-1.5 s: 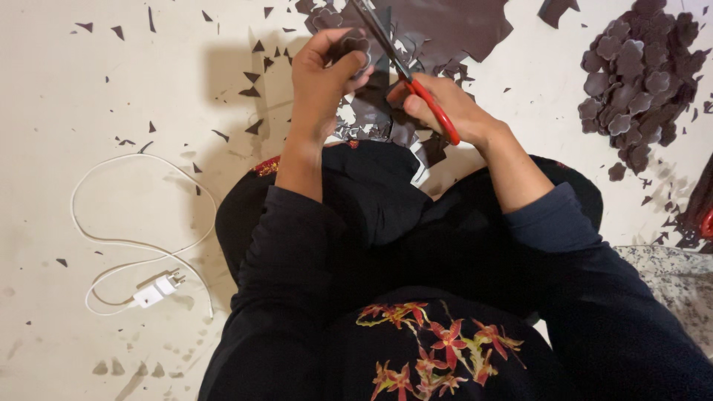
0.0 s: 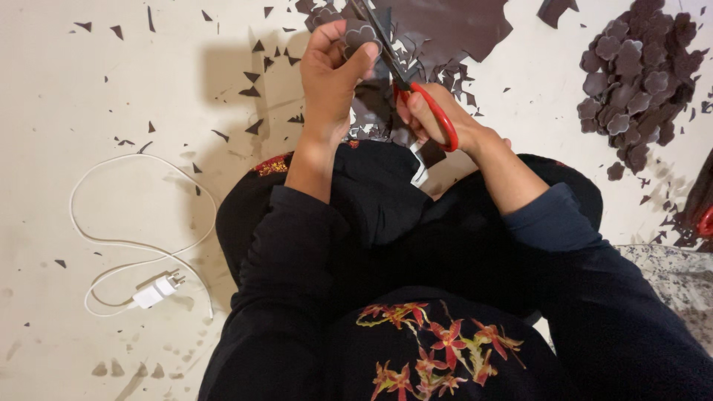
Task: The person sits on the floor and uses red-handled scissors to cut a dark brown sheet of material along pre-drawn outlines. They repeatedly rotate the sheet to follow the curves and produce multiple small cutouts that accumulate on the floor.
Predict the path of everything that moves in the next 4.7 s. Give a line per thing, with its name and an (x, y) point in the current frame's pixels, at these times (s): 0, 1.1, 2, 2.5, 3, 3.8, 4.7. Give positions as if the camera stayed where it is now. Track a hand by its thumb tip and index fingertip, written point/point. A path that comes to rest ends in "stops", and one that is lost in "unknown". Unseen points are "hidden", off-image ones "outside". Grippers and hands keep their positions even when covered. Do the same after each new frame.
red-handled scissors: (405, 82) (410, 76) (412, 79) (408, 80) (403, 80) (422, 58) (408, 78)
left hand: (371, 47)/(357, 28) (360, 36)/(359, 37) (363, 41)/(360, 44) (364, 42)/(362, 48) (366, 40)/(366, 41) (370, 57)/(371, 33) (370, 47)/(366, 59)
right hand: (421, 101)/(415, 122) (430, 98)/(402, 120) (435, 97)/(431, 123) (428, 102)/(411, 124) (424, 95)/(418, 127) (425, 79)/(399, 89) (421, 108)/(395, 110)

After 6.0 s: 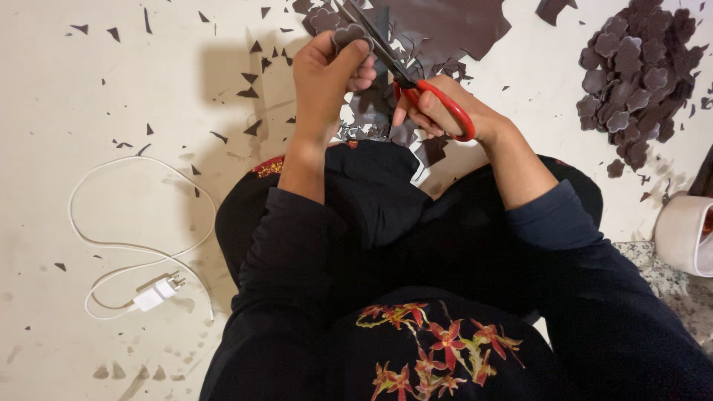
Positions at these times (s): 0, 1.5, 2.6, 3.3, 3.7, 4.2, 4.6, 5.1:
red-handled scissors: (408, 80) (403, 83) (418, 69) (417, 79) (424, 53) (424, 54) (419, 57) (431, 45)
dark brown flower cutout: (352, 40) (359, 39) (354, 44) (358, 48) (385, 76) (393, 79) hidden hidden
left hand: (361, 43)/(363, 48) (368, 43)/(367, 49) (363, 47)/(362, 49) (361, 55)/(364, 53) (369, 82)/(386, 57) (382, 78)/(385, 73) (318, 20)/(303, 13) (325, 96)/(321, 82)
right hand: (428, 99)/(405, 126) (426, 100)/(410, 126) (445, 84)/(411, 116) (428, 92)/(422, 128) (403, 86)/(408, 86) (405, 86)/(409, 89) (410, 87)/(410, 93) (414, 72)/(416, 81)

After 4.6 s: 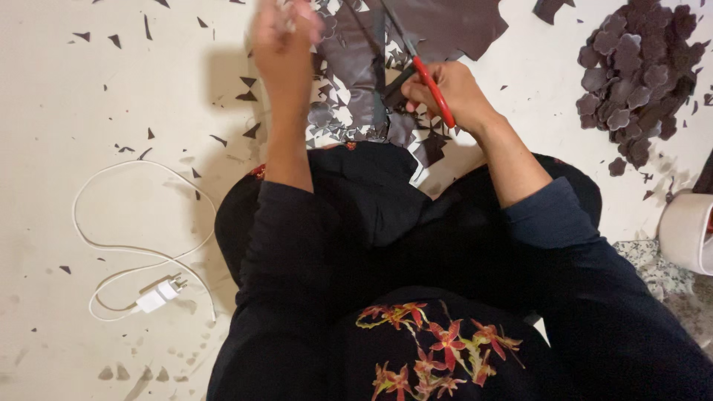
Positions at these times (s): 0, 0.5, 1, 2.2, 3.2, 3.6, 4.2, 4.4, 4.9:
red-handled scissors: (414, 58) (427, 46) (432, 40) (396, 81) (402, 73) (396, 82) stops
dark brown flower cutout: hidden hidden (341, 49) (350, 36) (350, 42) (349, 40) (352, 44) (351, 45) (345, 40)
left hand: (314, 23)/(299, 17) (323, 99)/(319, 85) (336, 57)/(327, 36) (357, 41)/(349, 35) (354, 42)/(346, 31) (354, 41)/(340, 27) (358, 45)/(346, 33) (356, 46)/(345, 33) (350, 41)/(339, 31)
right hand: (406, 88)/(406, 95) (410, 74)/(412, 82) (413, 70)/(414, 76) (398, 96)/(381, 108) (412, 83)/(384, 104) (403, 98)/(380, 112) (408, 94)/(387, 125) (405, 88)/(390, 128) (402, 94)/(377, 113)

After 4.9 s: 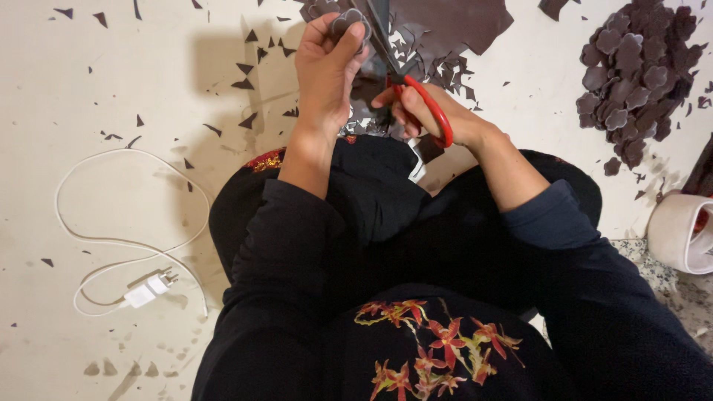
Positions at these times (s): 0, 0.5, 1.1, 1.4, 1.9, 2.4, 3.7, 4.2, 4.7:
red-handled scissors: (399, 77) (397, 78) (405, 68) (397, 76) (397, 76) (396, 78) (411, 56) (429, 40) (417, 53)
dark brown flower cutout: (350, 28) (353, 31) (348, 25) (350, 28) (352, 30) (345, 26) (350, 29) (349, 28) (361, 41)
left hand: (355, 29)/(343, 18) (358, 33)/(342, 22) (351, 30)/(338, 16) (354, 33)/(337, 17) (358, 35)/(340, 18) (347, 27)/(335, 18) (346, 32)/(336, 18) (341, 31)/(340, 25) (351, 33)/(352, 31)
right hand: (409, 88)/(379, 106) (412, 86)/(385, 116) (419, 77)/(385, 101) (402, 90)/(380, 109) (411, 82)/(386, 120) (403, 92)/(381, 111) (420, 63)/(388, 89) (415, 50)/(406, 71) (414, 71)/(402, 81)

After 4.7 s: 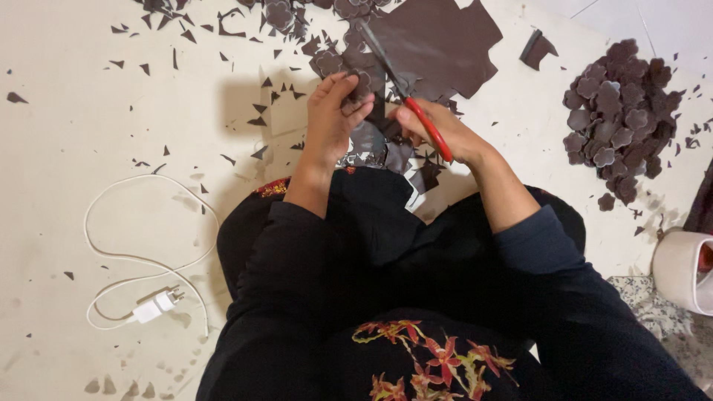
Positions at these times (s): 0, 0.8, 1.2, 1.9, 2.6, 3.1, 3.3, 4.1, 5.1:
red-handled scissors: (405, 96) (396, 108) (397, 110) (395, 112) (402, 101) (392, 113) (391, 113) (396, 105) (432, 77)
left hand: (350, 80)/(352, 78) (359, 78)/(356, 79) (359, 78)/(357, 77) (359, 78)/(357, 78) (352, 77)/(348, 72) (355, 78)/(348, 74) (355, 78)/(348, 75) (353, 76)/(351, 72) outside
right hand: (401, 110)/(395, 119) (401, 114)/(388, 143) (409, 112)/(390, 148) (415, 121)/(401, 150) (410, 107)/(390, 134) (397, 130)/(382, 145) (397, 131)/(384, 145) (402, 113)/(394, 142) (418, 91)/(433, 115)

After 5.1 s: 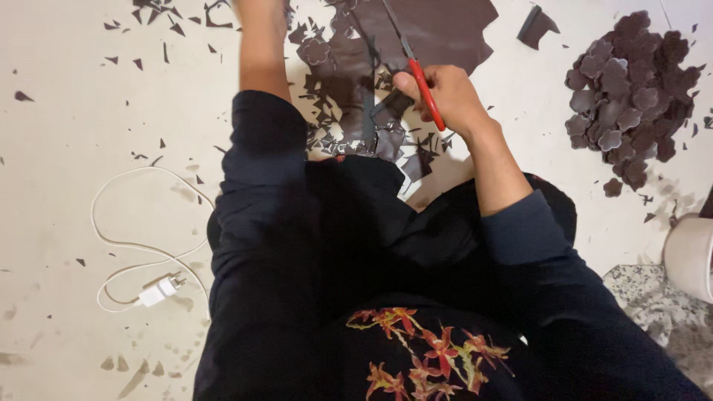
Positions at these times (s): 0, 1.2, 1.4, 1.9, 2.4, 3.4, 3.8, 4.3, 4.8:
red-handled scissors: (412, 61) (388, 86) (380, 96) (375, 101) (370, 103) (371, 100) (380, 92) (379, 96) (376, 102)
dark brown flower cutout: (314, 51) (330, 64) (329, 59) (333, 62) (330, 62) (332, 62) (332, 66) stops
left hand: outside (336, 69)/(334, 62) (336, 66)/(333, 62) (337, 67)/(338, 64) (336, 67)/(337, 68) (335, 65)/(335, 66) (335, 67)/(335, 67) (339, 67)/(345, 71) (337, 69)/(340, 81)
right hand: (397, 77)/(417, 101) (385, 104)/(377, 114) (378, 113)/(375, 119) (377, 119)/(367, 126) (384, 120)/(376, 138) (383, 118)/(385, 136) (392, 106)/(395, 128) (389, 120)/(377, 126) (388, 123)/(379, 134)

